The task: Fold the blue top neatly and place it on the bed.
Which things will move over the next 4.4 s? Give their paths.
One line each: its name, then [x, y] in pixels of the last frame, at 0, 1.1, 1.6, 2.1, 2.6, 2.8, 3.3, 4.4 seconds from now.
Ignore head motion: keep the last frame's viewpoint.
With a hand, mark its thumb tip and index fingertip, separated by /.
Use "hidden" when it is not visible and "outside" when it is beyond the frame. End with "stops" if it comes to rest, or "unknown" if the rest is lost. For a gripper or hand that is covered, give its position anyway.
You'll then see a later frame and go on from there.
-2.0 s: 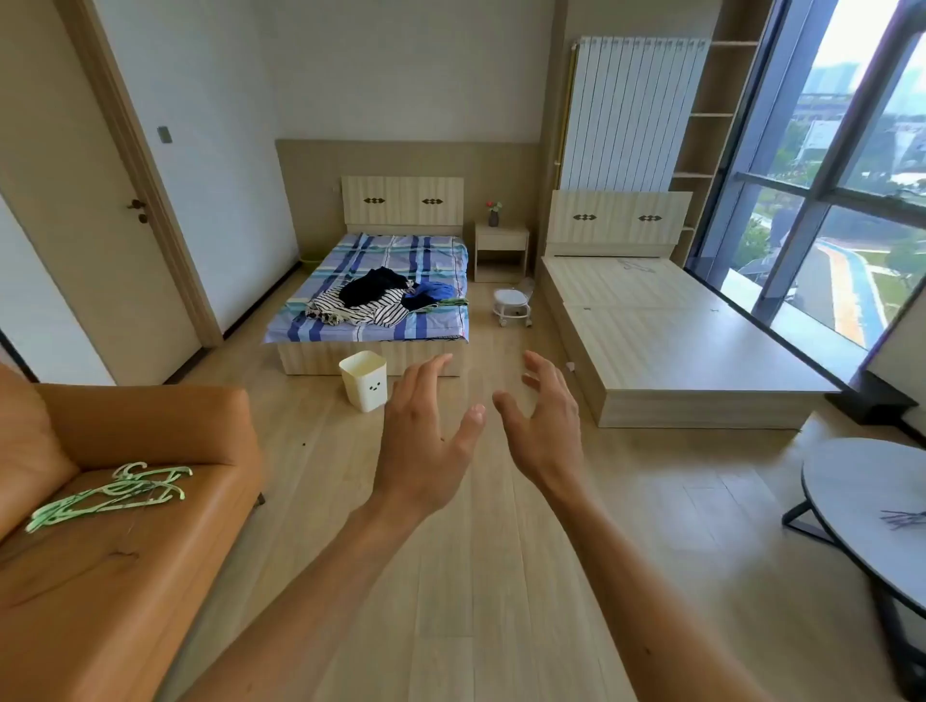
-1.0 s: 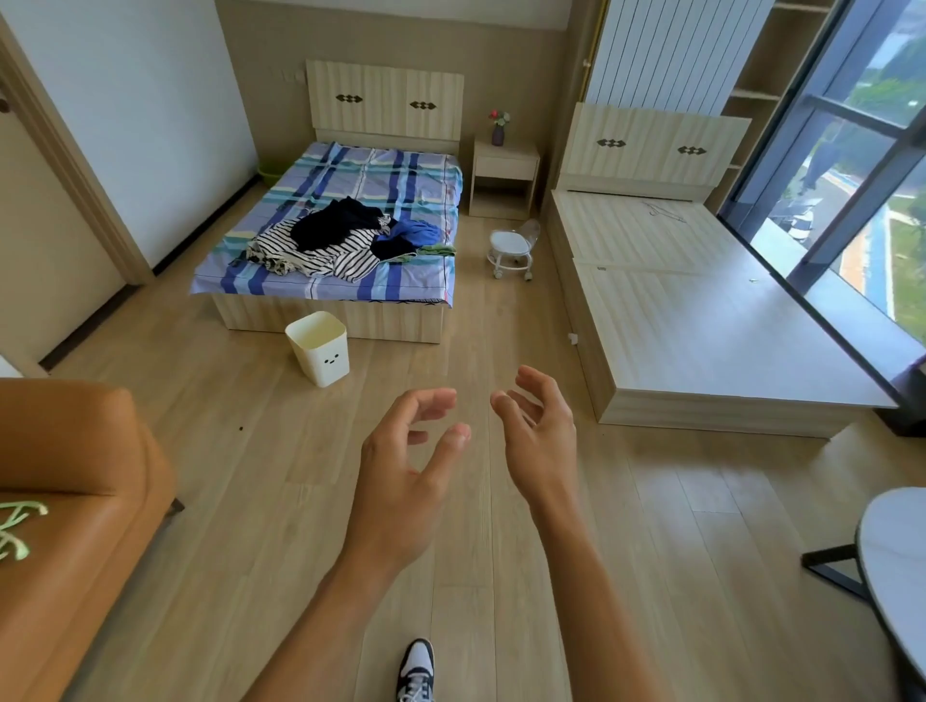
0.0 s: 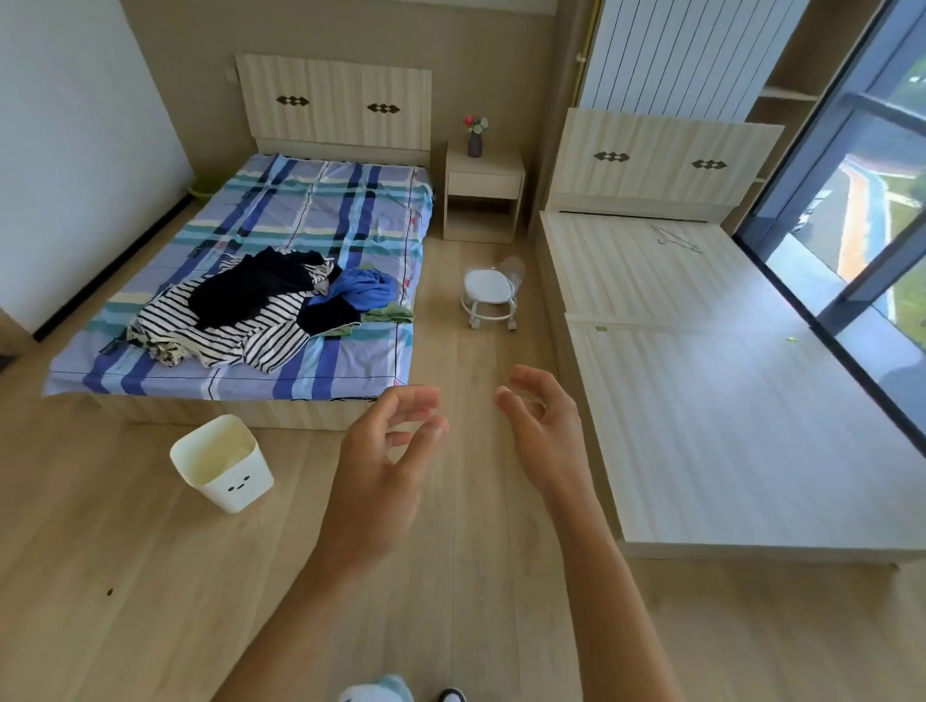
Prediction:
left hand: [441, 417]/[448, 397] [483, 139]/[484, 143] [464, 106]/[464, 103] [423, 86]/[422, 87] [370, 88]/[370, 86] [347, 91]/[344, 91] [351, 145]/[347, 146] [357, 247]/[354, 245]
right hand: [499, 389]/[510, 367] [489, 164]/[493, 161] [465, 127]/[467, 126] [428, 111]/[430, 108] [381, 114]/[378, 111] [360, 121]/[353, 118] [358, 163]/[347, 165] [358, 259]/[347, 258]

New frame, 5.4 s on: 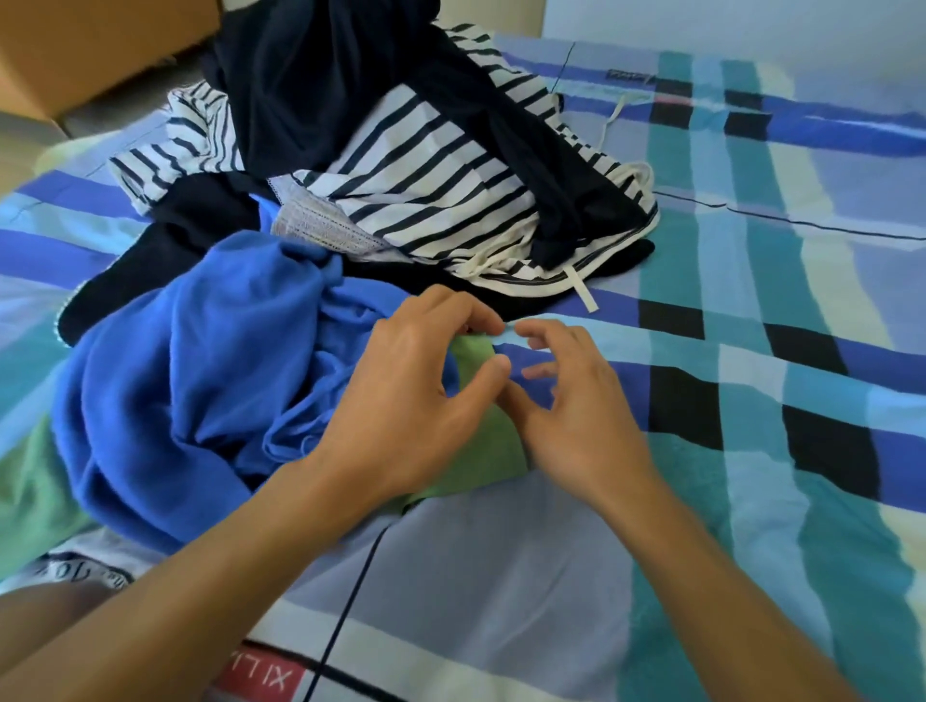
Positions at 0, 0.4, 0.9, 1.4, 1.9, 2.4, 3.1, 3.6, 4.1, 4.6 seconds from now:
blue long-sleeved top: [217, 384] [217, 384] [217, 384] [222, 477] [613, 533] [678, 489] [826, 433] [680, 473] [662, 546] [658, 564]
left hand: [504, 352]/[503, 331] [477, 316]/[472, 293] [347, 357]/[280, 267] [572, 395]/[647, 393] [603, 496]/[620, 338] [621, 485]/[620, 399] [773, 499]/[756, 348] [513, 250]/[506, 181] [558, 631]/[522, 532] [577, 466]/[500, 376]
right hand: [491, 375]/[511, 323] [462, 350]/[483, 304] [471, 405]/[490, 336] [532, 491]/[583, 354] outside [842, 482]/[919, 299] outside [799, 569]/outside [733, 468]/[772, 355] outside

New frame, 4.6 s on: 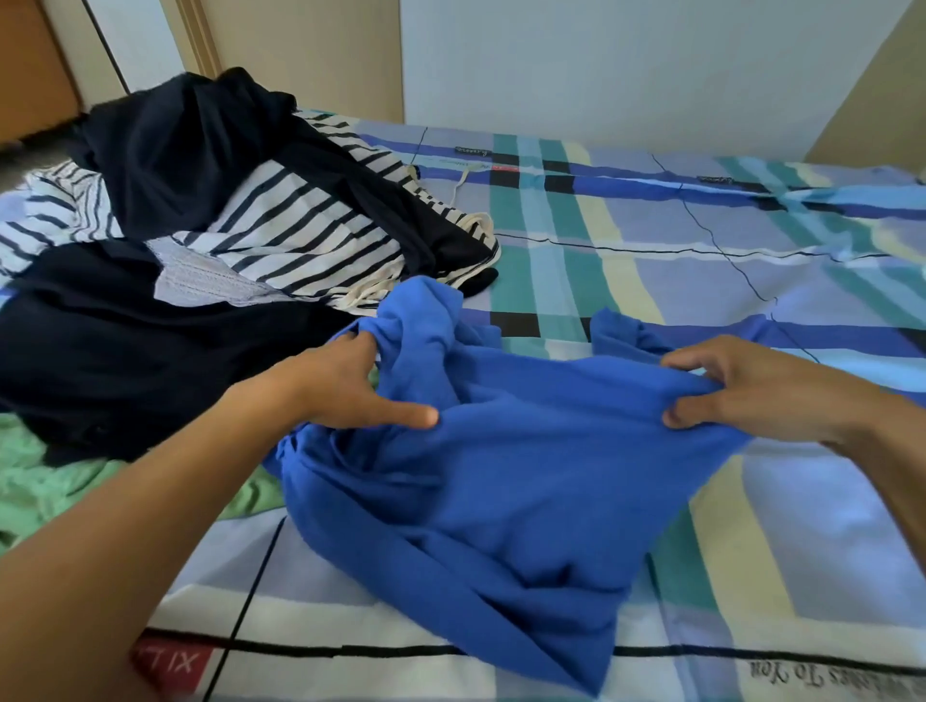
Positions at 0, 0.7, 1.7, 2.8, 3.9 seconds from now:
blue long-sleeved top: [499, 478] [519, 498] [572, 496] [597, 376] [592, 436]
left hand: [436, 423]/[378, 377] [436, 446]/[421, 402] [499, 375]/[505, 387] [434, 326]/[435, 307] [606, 456]/[584, 316]
right hand: [659, 424]/[677, 423] [562, 457]/[559, 412] [567, 426]/[565, 417] [718, 316]/[713, 297] [609, 311]/[592, 295]

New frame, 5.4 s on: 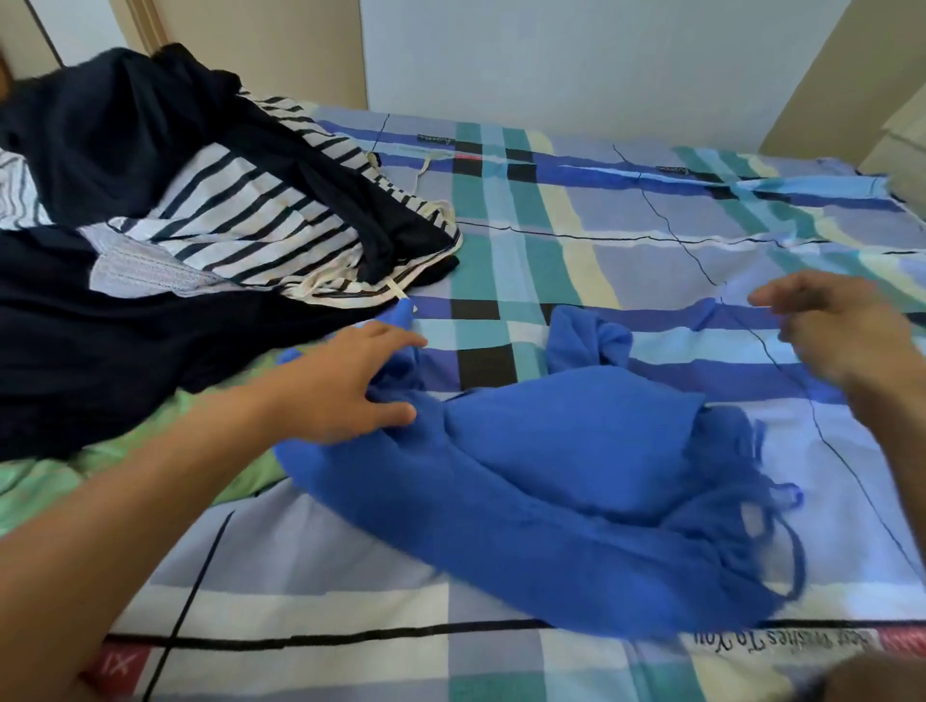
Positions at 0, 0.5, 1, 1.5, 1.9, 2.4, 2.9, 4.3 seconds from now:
blue long-sleeved top: [543, 485] [481, 516] [469, 431] [478, 445] [506, 390] [517, 70] [560, 116] [542, 78]
left hand: [413, 412]/[429, 344] [472, 449]/[454, 449] [428, 303]/[459, 284] [500, 359]/[498, 350] [357, 325]/[377, 314] outside outside outside
right hand: [794, 328]/[753, 306] [564, 451]/[556, 441] [537, 393]/[578, 367] [486, 387]/[517, 352] [704, 197]/[674, 146] outside outside outside

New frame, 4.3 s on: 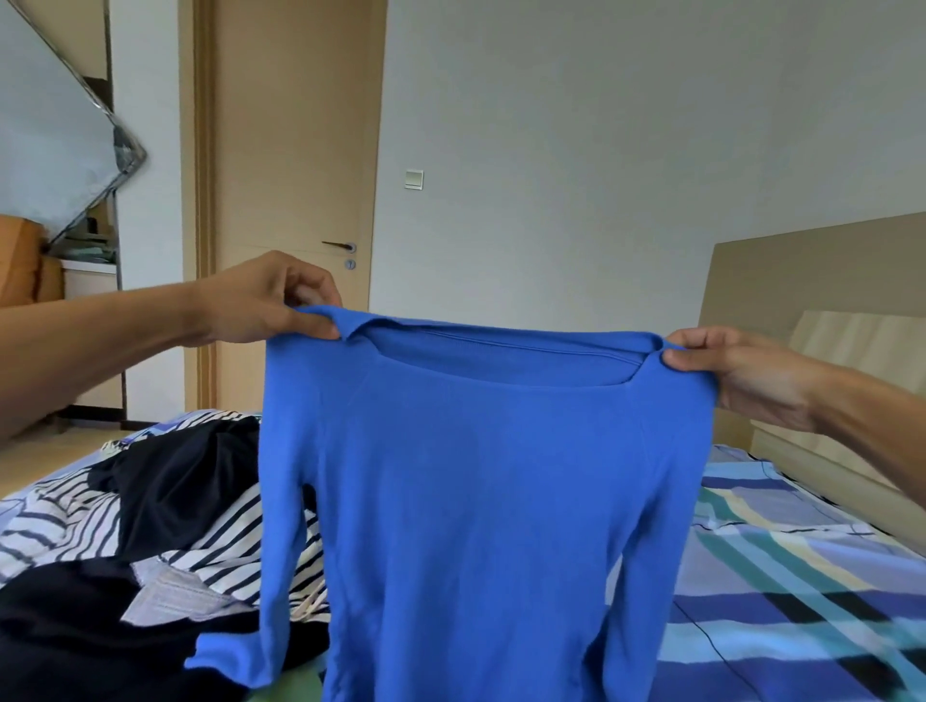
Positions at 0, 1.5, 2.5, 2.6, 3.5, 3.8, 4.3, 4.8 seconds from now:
blue long-sleeved top: [477, 514] [447, 672] outside outside outside outside outside outside
left hand: [340, 336]/[335, 331] [341, 494]/[351, 495] [533, 697]/[512, 657] [535, 680]/[512, 660] [610, 701]/[584, 644] [635, 691]/[612, 643] [624, 636]/[625, 639] [464, 605]/[418, 632]
right hand: [663, 360]/[651, 372] [564, 507]/[569, 516] [755, 633]/[772, 643] [743, 658]/[766, 664] outside [808, 698]/[817, 689] [705, 616]/[675, 591] [624, 677]/[625, 651]

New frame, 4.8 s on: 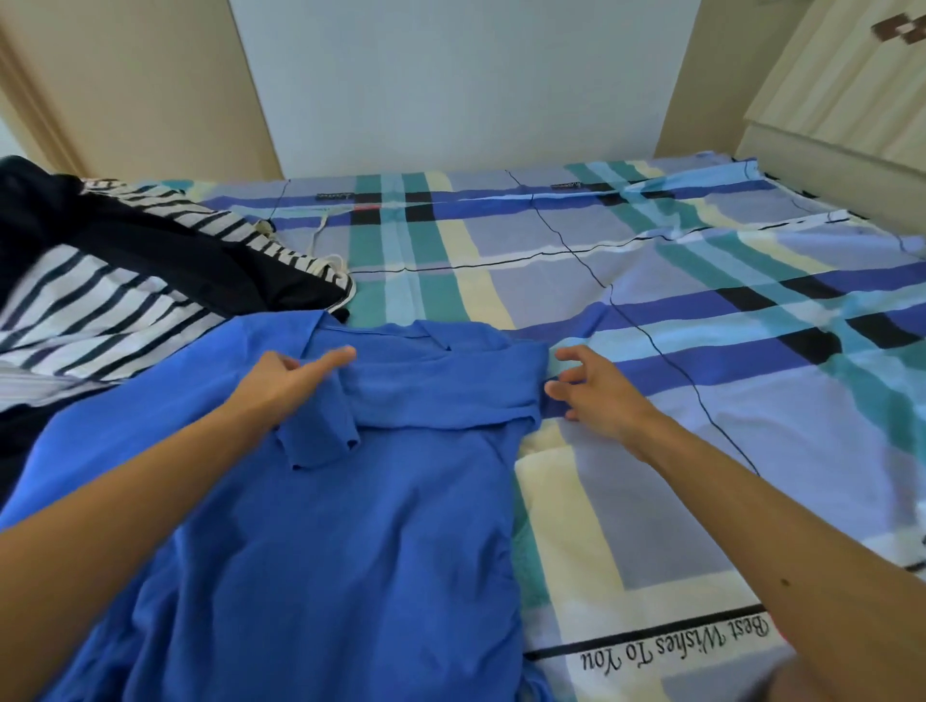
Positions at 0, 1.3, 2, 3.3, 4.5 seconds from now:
blue long-sleeved top: [354, 514] [346, 527] [293, 535] [289, 558] [350, 520]
left hand: [352, 343]/[314, 379] [109, 455]/[78, 442] [42, 504]/[50, 500] [126, 419]/[132, 413] [207, 352]/[201, 368]
right hand: [547, 384]/[551, 361] [383, 407]/[387, 339] [39, 503]/[87, 416] [200, 440]/[200, 439] [429, 374]/[434, 388]

